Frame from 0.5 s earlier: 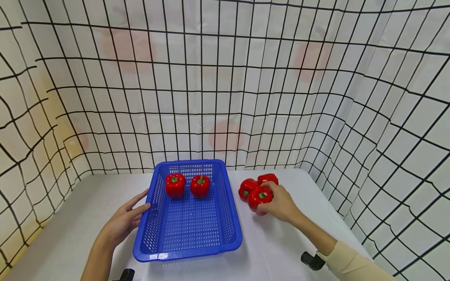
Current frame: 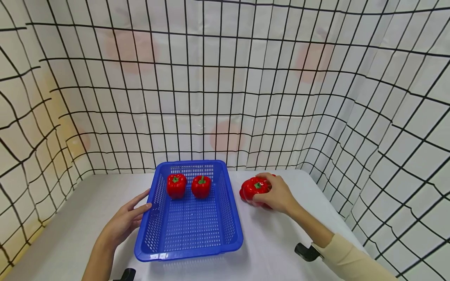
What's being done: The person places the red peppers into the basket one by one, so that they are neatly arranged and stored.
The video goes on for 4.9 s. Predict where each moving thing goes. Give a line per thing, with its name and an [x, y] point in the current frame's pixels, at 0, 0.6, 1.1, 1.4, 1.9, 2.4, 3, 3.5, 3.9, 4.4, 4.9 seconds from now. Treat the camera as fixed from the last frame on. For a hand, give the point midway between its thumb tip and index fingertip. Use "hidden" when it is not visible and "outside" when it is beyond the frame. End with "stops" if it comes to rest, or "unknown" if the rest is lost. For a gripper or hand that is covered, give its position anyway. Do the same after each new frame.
red bell pepper: [256, 189] [244, 178] [234, 170] [225, 167] [208, 169] [192, 176] [181, 189] [177, 197] [176, 201] stops
right hand: [258, 186] [248, 173] [238, 164] [228, 162] [212, 164] [196, 171] [185, 183] [180, 192] [179, 196] stops

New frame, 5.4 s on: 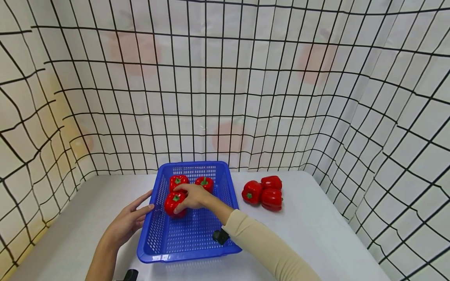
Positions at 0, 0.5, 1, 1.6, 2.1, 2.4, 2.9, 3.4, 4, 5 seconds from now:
right hand: [178, 200] [181, 196] [191, 188] [213, 179] [234, 176] [248, 176] [267, 179] [276, 187] [279, 195] [280, 199]

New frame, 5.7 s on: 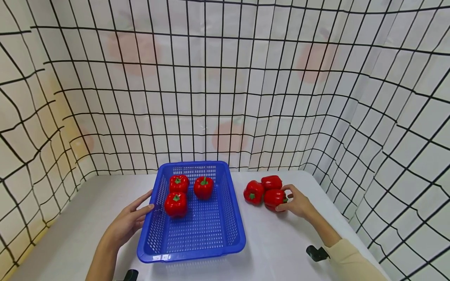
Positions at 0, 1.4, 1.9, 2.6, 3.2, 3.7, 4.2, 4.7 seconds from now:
red bell pepper: [275, 200] [279, 201] [278, 201] [278, 200] [278, 198] [276, 190] [270, 183] [260, 178]
right hand: [282, 199] [280, 197] [281, 196] [280, 195] [280, 193] [278, 185] [272, 179] [261, 175]

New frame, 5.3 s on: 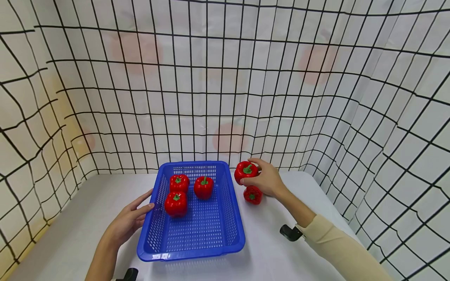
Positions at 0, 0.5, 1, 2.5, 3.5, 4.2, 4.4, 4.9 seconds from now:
red bell pepper: [246, 173] [232, 172] [223, 176] [208, 196] [207, 201] stops
right hand: [248, 169] [234, 168] [223, 174] [210, 194] [208, 200] stops

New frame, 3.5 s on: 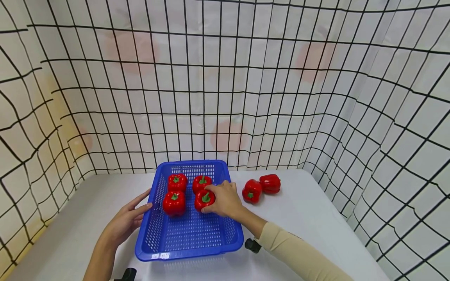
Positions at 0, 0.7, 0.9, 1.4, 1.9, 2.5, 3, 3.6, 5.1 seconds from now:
right hand: [206, 199] [207, 200] [207, 200] [207, 199] [207, 199] [208, 199] [208, 198] [208, 196] [247, 182]

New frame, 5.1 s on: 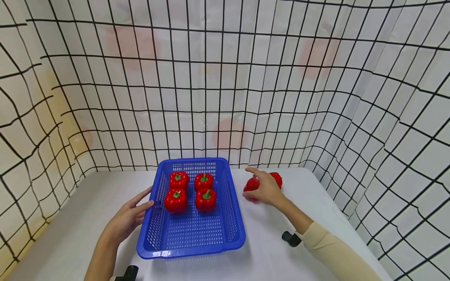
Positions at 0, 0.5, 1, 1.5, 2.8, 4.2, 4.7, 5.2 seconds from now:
red bell pepper: [252, 188] [252, 188] [253, 189] [253, 190] [251, 192] [247, 185] [245, 176] [236, 169]
right hand: [248, 181] [256, 185] [254, 188] [254, 190] [254, 192] [248, 183] [245, 175] [236, 168]

